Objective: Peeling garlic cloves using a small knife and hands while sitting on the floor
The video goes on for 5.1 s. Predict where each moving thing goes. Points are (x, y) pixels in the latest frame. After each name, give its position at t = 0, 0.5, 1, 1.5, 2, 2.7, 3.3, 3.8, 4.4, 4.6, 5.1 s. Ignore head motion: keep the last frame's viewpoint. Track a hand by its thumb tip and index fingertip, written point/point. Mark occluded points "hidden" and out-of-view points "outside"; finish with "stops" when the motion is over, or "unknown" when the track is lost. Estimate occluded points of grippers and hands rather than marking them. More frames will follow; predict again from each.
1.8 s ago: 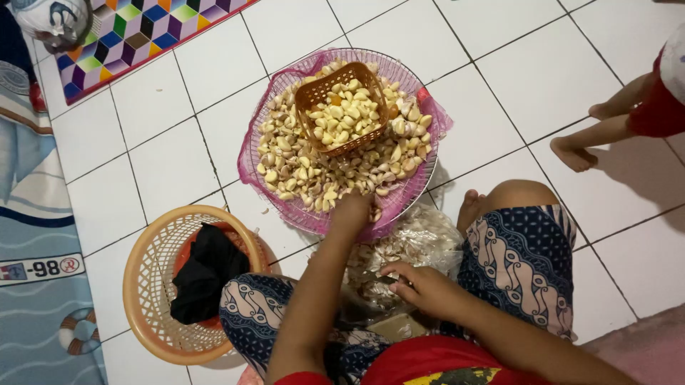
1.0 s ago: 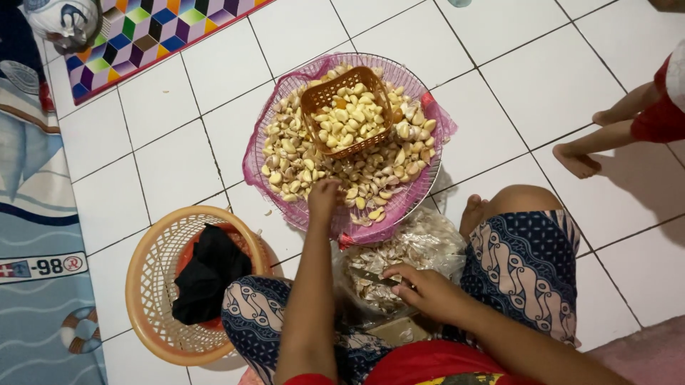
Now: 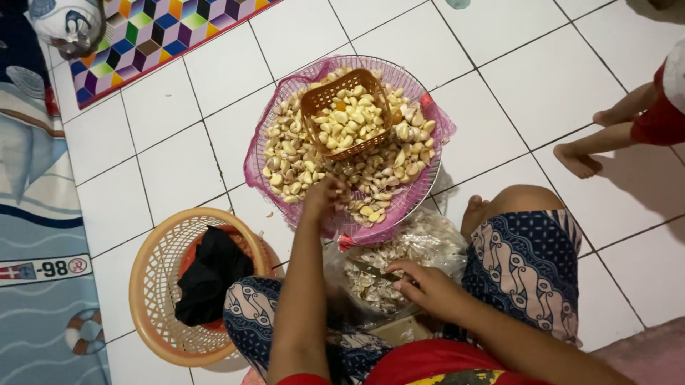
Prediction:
small knife: (387, 277) (389, 275) (387, 273) (390, 272) (409, 259) (437, 248) (432, 246) (432, 245) (427, 244) (427, 245) (411, 247)
left hand: (335, 179)/(341, 188) (353, 194)/(355, 213) (339, 182)/(345, 186) (341, 189)/(346, 195) (339, 135)/(331, 124) (366, 201)/(367, 195) (374, 216)/(365, 216) (391, 201)/(385, 198) (348, 123)/(339, 115) (333, 165)/(332, 173) (353, 211)/(345, 203)
right hand: (398, 285)/(385, 272) (399, 282)/(388, 270) (397, 280)/(387, 268) (399, 280)/(388, 268) (407, 263)/(396, 244) (436, 238)/(432, 222) (435, 240)/(430, 225) (434, 240)/(430, 225) (430, 240)/(426, 225) (428, 242)/(423, 227) (419, 253)/(411, 226)

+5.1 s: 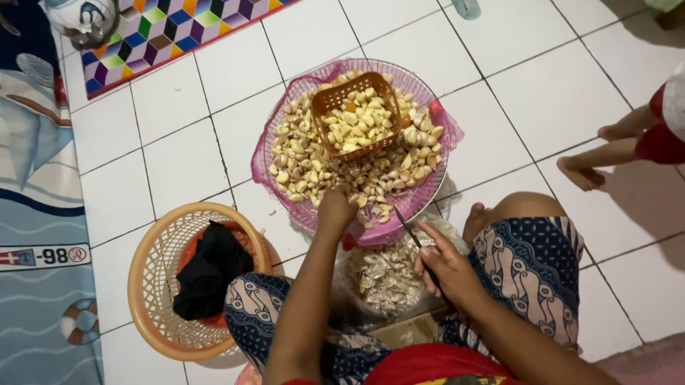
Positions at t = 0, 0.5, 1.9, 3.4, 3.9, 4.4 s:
small knife: (417, 244) (402, 260) (398, 278) (420, 242) (437, 241) (397, 257)
garlic clove: hidden hidden hidden (404, 242) (396, 246) (384, 243)
left hand: (359, 208)/(351, 200) (388, 239)/(386, 242) (364, 206)/(359, 204) (392, 246)/(395, 239) (393, 248)/(395, 240) (383, 242)/(381, 242)
right hand: (425, 251)/(419, 224) (409, 270)/(403, 236) (401, 285)/(386, 262) (426, 248)/(411, 232) (442, 238)/(431, 219) (408, 267)/(397, 240)

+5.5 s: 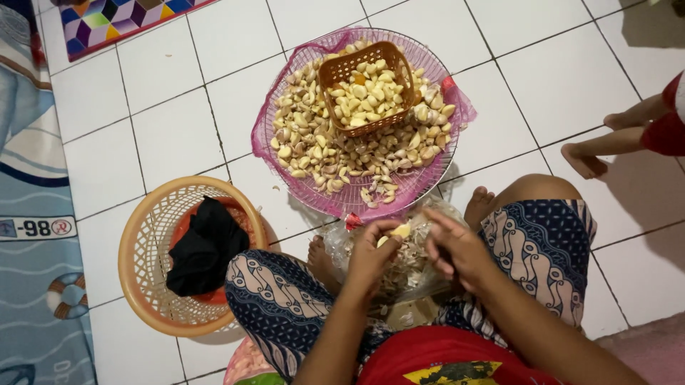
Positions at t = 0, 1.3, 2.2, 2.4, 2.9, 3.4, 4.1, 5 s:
small knife: (439, 240) (408, 250) (406, 234) (406, 232) (426, 252) (414, 241) (426, 247) (418, 233)
left hand: (400, 242)/(398, 224) (365, 197)/(353, 197) (397, 236)/(395, 228) (401, 237)/(398, 231) (389, 233)/(388, 221) (387, 234)/(391, 228) (394, 241)/(397, 225) (393, 245)/(389, 238)
right hand: (438, 229)/(428, 208) (415, 257)/(398, 232) (417, 247)/(405, 221) (417, 243)/(406, 223) (421, 241)/(409, 218) (424, 249)/(407, 230) (426, 240)/(413, 220) (429, 239)/(416, 220)

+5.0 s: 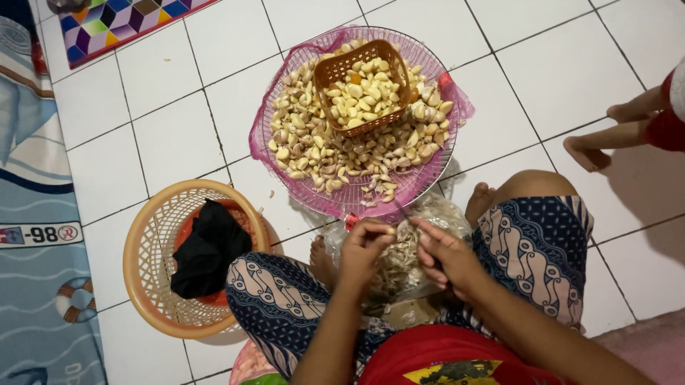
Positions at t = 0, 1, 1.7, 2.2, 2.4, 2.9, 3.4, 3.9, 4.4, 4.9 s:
small knife: (417, 232) (404, 256) (404, 253) (412, 231) (414, 228) (423, 226) (424, 222) (449, 237) (477, 218) (438, 209)
left hand: (392, 245)/(388, 238) (362, 186)/(363, 183) (369, 189)/(362, 183) (378, 209)/(375, 203) (384, 214)/(380, 212) (359, 179)/(360, 177) (366, 194)/(363, 192) (360, 195)/(357, 197) (361, 125)/(360, 129) (400, 195)/(394, 191)
right hand: (428, 238)/(415, 219) (412, 264)/(401, 248) (412, 260)/(399, 246) (424, 245)/(412, 226) (425, 242)/(414, 224) (430, 238)/(421, 218) (431, 235)/(421, 216) (449, 230)/(439, 209) (479, 209)/(471, 186) (449, 219)/(437, 200)

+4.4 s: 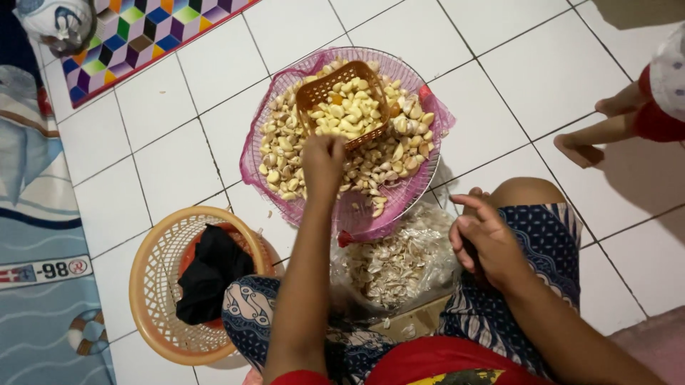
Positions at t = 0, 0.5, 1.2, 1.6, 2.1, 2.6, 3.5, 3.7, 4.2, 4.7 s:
small knife: (462, 230) (424, 224) (407, 235) (423, 254) (410, 242) (411, 248) (413, 268) (426, 243) (408, 241) (400, 247)
garlic clove: hidden hidden (400, 239) (389, 237) (394, 244) (381, 234) hidden hidden hidden hidden
left hand: (344, 145)/(344, 148) (390, 210)/(385, 205) (406, 244)/(399, 237) (390, 249)/(384, 235) (394, 255)/(389, 242) (374, 239)/(380, 232) (385, 206)/(382, 203) (389, 207)/(390, 206) (386, 234)/(388, 224) (389, 234)/(387, 237)
right hand: (464, 221)/(454, 198) (435, 232)/(422, 214) (419, 246)/(407, 228) (423, 247)/(410, 224) (425, 251)/(407, 234) (422, 255)/(403, 235) (419, 273)/(402, 255) (430, 243)/(418, 222) (422, 252)/(407, 225) (410, 256)/(395, 229)

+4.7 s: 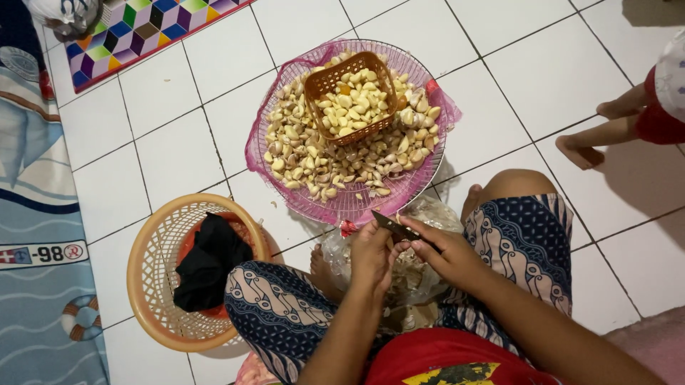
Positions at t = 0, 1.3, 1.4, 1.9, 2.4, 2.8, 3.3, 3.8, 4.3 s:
small knife: (405, 231) (411, 233) (416, 235) (419, 242) (407, 255) (414, 231) (408, 226) (414, 224) (410, 231)
garlic clove: hidden hidden hidden hidden hidden (387, 197) (393, 224) (400, 224) (390, 226)
left hand: (394, 220)/(391, 222) (398, 233)/(400, 220) (398, 233)/(399, 220) (342, 147)/(352, 139) (385, 195)/(383, 195) (400, 201)/(401, 188) (402, 230)/(399, 225) (404, 232)/(400, 215) (385, 231)/(379, 218)
right hand: (414, 240)/(400, 213) (425, 241)/(408, 225) (428, 238)/(411, 220) (424, 239)/(407, 219) (415, 261)/(401, 247) (423, 238)/(414, 207) (419, 240)/(407, 213) (425, 234)/(411, 219) (423, 240)/(407, 222)

